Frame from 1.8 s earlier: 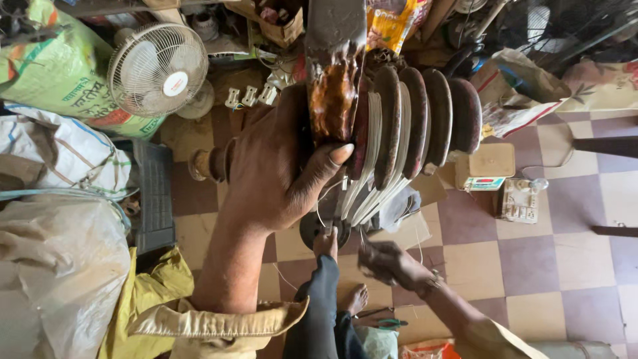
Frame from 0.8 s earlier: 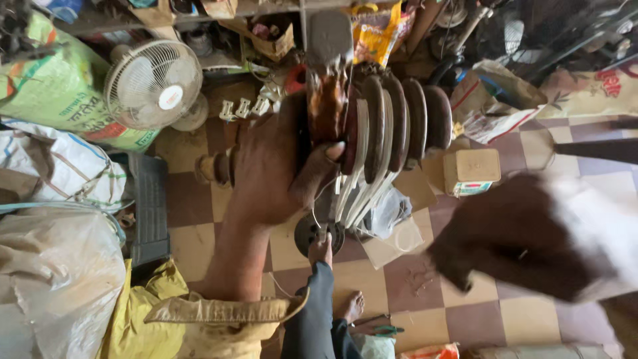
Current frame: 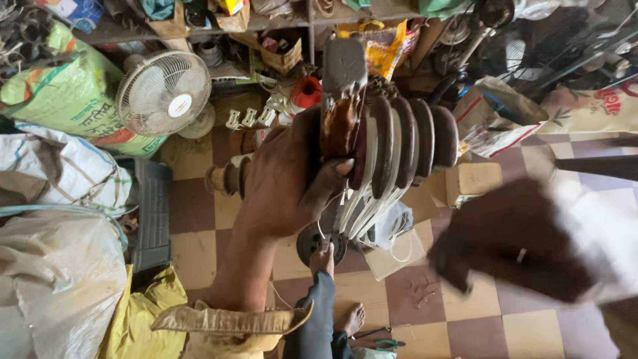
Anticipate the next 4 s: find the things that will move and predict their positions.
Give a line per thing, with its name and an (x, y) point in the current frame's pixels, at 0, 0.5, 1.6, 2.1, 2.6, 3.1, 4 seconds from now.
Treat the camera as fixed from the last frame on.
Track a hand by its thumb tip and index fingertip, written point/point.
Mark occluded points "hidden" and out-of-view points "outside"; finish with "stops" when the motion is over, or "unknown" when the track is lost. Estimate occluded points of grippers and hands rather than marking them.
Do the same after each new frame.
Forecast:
white winding wire: (401, 258) (425, 258) (415, 251) (429, 266) (394, 118) (367, 253) (361, 255)
left hand: (353, 163)/(329, 114) (357, 171)/(334, 116) (370, 172)/(343, 120) (350, 169)/(327, 130) (358, 167)/(338, 122) (337, 150)/(318, 113) (342, 153)/(319, 106)
right hand: (456, 226)/(448, 232) (363, 241)/(357, 245) (468, 217)/(456, 219) (359, 236)/(356, 241) (398, 88)/(394, 78) (403, 289)/(408, 294) (390, 290)/(398, 304)

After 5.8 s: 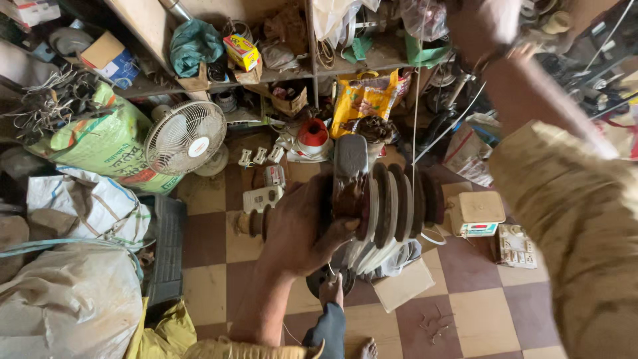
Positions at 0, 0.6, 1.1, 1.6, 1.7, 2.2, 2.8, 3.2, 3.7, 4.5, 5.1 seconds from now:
white winding wire: (416, 110) (472, 265) (485, 274) (408, 223) (402, 136) (445, 272) (389, 142) (435, 263) (403, 176) (396, 136) (371, 271)
left hand: (357, 220)/(342, 180) (329, 195)/(319, 192) (345, 193)/(331, 174) (350, 184)/(333, 152) (351, 190)/(334, 153) (345, 184)/(328, 155) (358, 186)/(338, 146) (347, 181)/(332, 154) (355, 187)/(337, 155) (354, 188)/(339, 155) (348, 174)/(332, 145)
right hand: (427, 57)/(424, 37) (364, 243)/(360, 237) (361, 253)/(359, 258) (449, 194)/(444, 184) (413, 116)/(409, 113) (367, 247)/(361, 247) (388, 138)/(379, 135) (365, 273)/(362, 276) (392, 141)/(381, 135) (403, 131)/(391, 131) (400, 292)/(400, 297)

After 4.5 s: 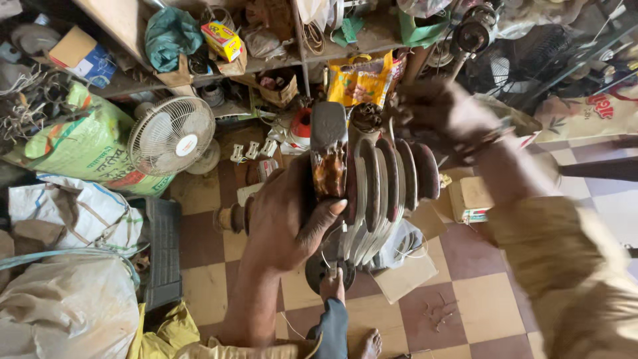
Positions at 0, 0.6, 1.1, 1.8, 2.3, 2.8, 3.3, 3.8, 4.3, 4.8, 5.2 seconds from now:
white winding wire: (392, 132) (370, 279) (390, 284) (393, 133) (361, 268) (390, 129) (370, 277) (406, 227) (381, 286) (392, 271) (375, 288)
left hand: (345, 200)/(327, 160) (337, 185)/(318, 149) (335, 195)/(314, 160) (342, 201)/(321, 151) (324, 186)/(311, 156) (342, 198)/(318, 149) (333, 188)/(316, 159) (349, 200)/(325, 152) (344, 181)/(323, 140) (344, 205)/(322, 164) (354, 187)/(335, 149)
right hand: (399, 125)/(386, 125) (402, 302)/(402, 307) (376, 181)/(365, 183) (385, 104)/(375, 109) (372, 267)/(367, 274) (397, 115)/(385, 113) (384, 295)/(377, 298) (375, 158)/(367, 158) (430, 306)/(429, 312) (364, 204)/(358, 205) (411, 318)/(418, 326)

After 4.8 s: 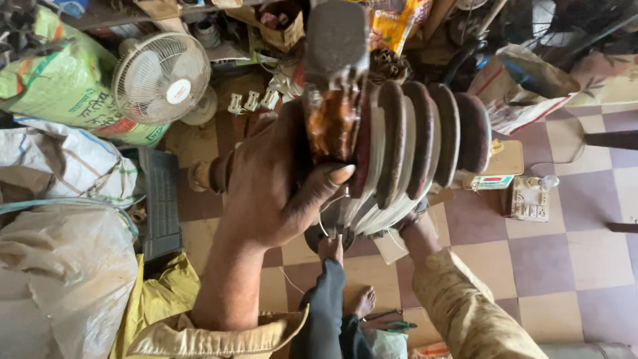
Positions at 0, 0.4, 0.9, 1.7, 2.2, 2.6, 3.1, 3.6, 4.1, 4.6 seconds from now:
white winding wire: (395, 239) (378, 262) (402, 265) (402, 262) (393, 257) (444, 216) (374, 235) (451, 176) (394, 263) (388, 208)
left hand: (350, 171)/(324, 115) (365, 147)/(342, 95) (363, 170)/(342, 136) (338, 148)/(322, 96) (334, 160)/(325, 116) (343, 149)/(329, 110) (337, 155)/(316, 108) (342, 164)/(324, 114) (341, 150)/(323, 107) (336, 162)/(319, 120)
right hand: (371, 167)/(364, 167) (416, 298)/(423, 305) (382, 140)/(375, 135) (449, 292)/(443, 295) (370, 195)/(368, 199) (507, 233)/(496, 239) (377, 235)/(375, 243) (420, 104)/(409, 104) (444, 280)/(449, 289) (374, 205)/(369, 206)

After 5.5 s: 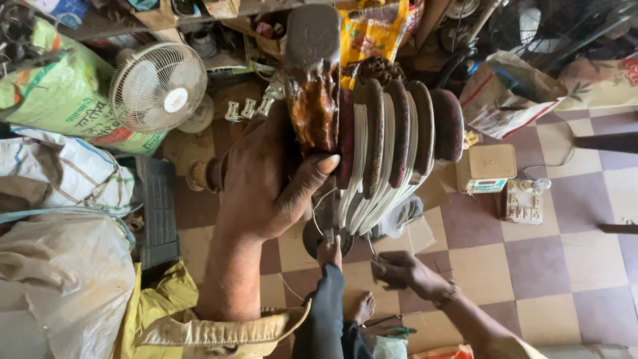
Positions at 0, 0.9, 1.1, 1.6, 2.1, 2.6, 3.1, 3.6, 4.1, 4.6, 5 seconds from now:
white winding wire: (371, 246) (393, 258) (450, 114) (375, 255) (400, 250) (447, 248) (468, 251) (412, 110) (405, 267) (388, 211) (454, 189)
left hand: (334, 160)/(317, 121) (335, 159)/(315, 113) (348, 171)/(324, 119) (344, 164)/(323, 119) (351, 178)/(330, 134) (342, 167)/(325, 138) (346, 172)/(326, 137) (355, 181)/(338, 142) (343, 166)/(322, 127) (339, 176)/(320, 134) (348, 169)/(330, 121)
right hand: (382, 260)/(381, 265) (439, 290)/(442, 294) (489, 88)/(477, 92) (395, 278)/(388, 281) (388, 150)/(378, 153) (502, 203)/(488, 205) (374, 244)/(370, 248) (418, 109)/(410, 103) (453, 278)/(456, 285) (370, 201)/(364, 200) (512, 264)/(512, 273)

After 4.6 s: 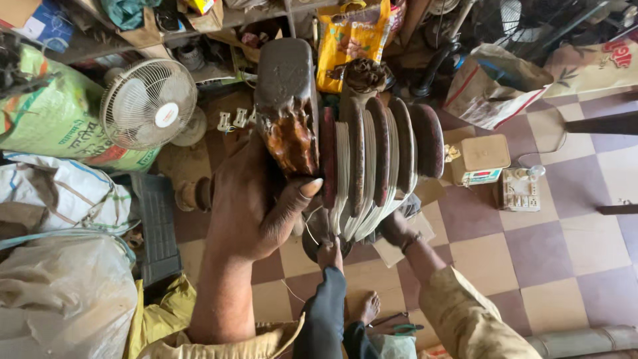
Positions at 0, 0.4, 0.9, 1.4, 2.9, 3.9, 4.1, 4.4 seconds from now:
white winding wire: (384, 209) (435, 186) (377, 224) (408, 105) (445, 121) (401, 144) (439, 237) (387, 262)
left hand: (320, 180)/(301, 141) (329, 174)/(309, 127) (319, 177)/(302, 143) (338, 169)/(312, 124) (331, 167)/(306, 120) (330, 185)/(310, 148) (316, 185)/(295, 139) (312, 173)/(293, 132)
right hand: (365, 201)/(359, 201) (496, 255)/(496, 263) (368, 229)/(364, 235) (425, 85)/(412, 82) (478, 135)/(466, 138) (389, 114)/(383, 112) (367, 212)/(363, 213) (442, 289)/(438, 292)

